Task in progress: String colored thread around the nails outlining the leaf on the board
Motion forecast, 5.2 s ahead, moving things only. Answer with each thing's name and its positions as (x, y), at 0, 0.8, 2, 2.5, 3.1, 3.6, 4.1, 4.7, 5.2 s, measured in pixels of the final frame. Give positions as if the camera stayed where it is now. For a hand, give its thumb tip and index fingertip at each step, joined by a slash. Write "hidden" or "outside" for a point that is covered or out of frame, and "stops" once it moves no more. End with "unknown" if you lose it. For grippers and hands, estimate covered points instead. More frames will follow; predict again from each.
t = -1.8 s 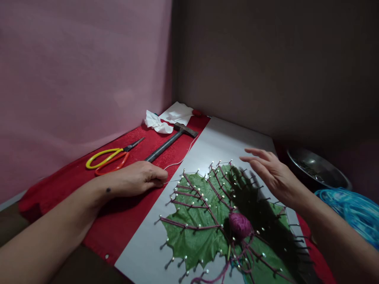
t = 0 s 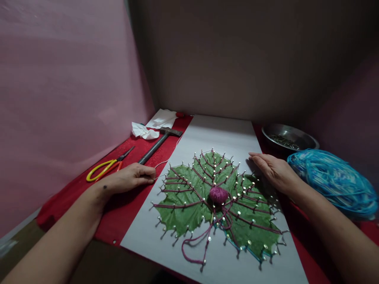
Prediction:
white thread: (165, 162) (164, 162) (162, 164) (158, 163) (155, 165) (149, 173) (149, 162) (142, 159) (145, 158)
left hand: (156, 181)/(147, 185) (155, 182)/(147, 185) (151, 185)/(143, 190) (134, 189)/(138, 195) (138, 190)/(132, 194) (135, 191)/(137, 198) (135, 168)/(135, 175) (111, 151)/(118, 141) (112, 152)/(116, 149)
right hand: (254, 158)/(247, 155) (255, 157)/(248, 155) (258, 157)/(250, 154) (257, 160)/(252, 158) (209, 171)/(198, 165) (161, 175)/(162, 180) stops

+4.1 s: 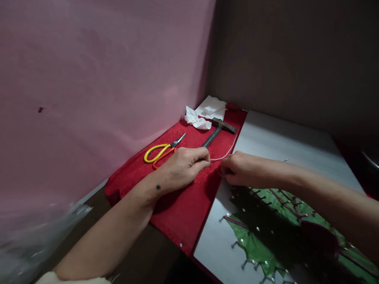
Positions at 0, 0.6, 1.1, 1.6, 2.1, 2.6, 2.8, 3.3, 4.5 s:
white thread: (220, 159) (219, 154) (223, 154) (170, 223) (130, 197) (144, 205) (147, 206) (144, 221) (228, 174)
left hand: (209, 163)/(207, 170) (198, 138)/(201, 126) (201, 140)/(199, 135) unknown

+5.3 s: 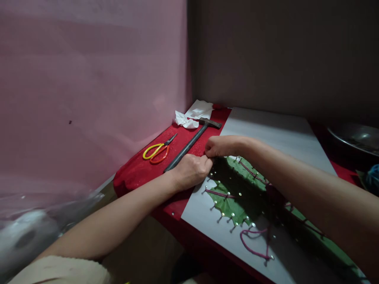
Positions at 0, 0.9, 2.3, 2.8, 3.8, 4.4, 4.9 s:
right hand: (209, 157)/(214, 157) (260, 152)/(253, 155) (368, 168)/(350, 159) (355, 169)/(340, 160) (348, 175)/(343, 165) outside/(369, 160) outside/(367, 160)

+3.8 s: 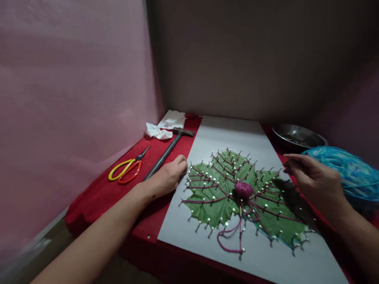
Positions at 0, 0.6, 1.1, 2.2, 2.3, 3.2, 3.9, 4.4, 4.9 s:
right hand: (289, 165)/(285, 158) (305, 158)/(298, 152) (306, 159)/(297, 152) (306, 157)/(299, 151) (306, 158)/(298, 152) (202, 175)/(197, 177) (198, 177)/(200, 178) (199, 177)/(201, 177) (197, 178)/(200, 181)

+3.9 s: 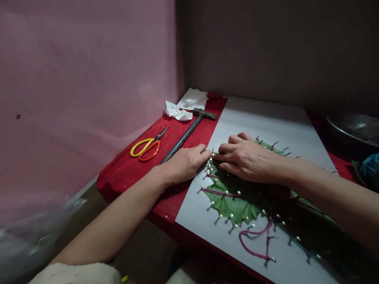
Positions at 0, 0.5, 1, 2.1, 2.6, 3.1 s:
right hand: (220, 165)/(220, 166) (221, 166)/(221, 165) (219, 167)/(220, 169) (238, 161)/(222, 146) (335, 157)/(312, 133) (346, 190)/(333, 161)

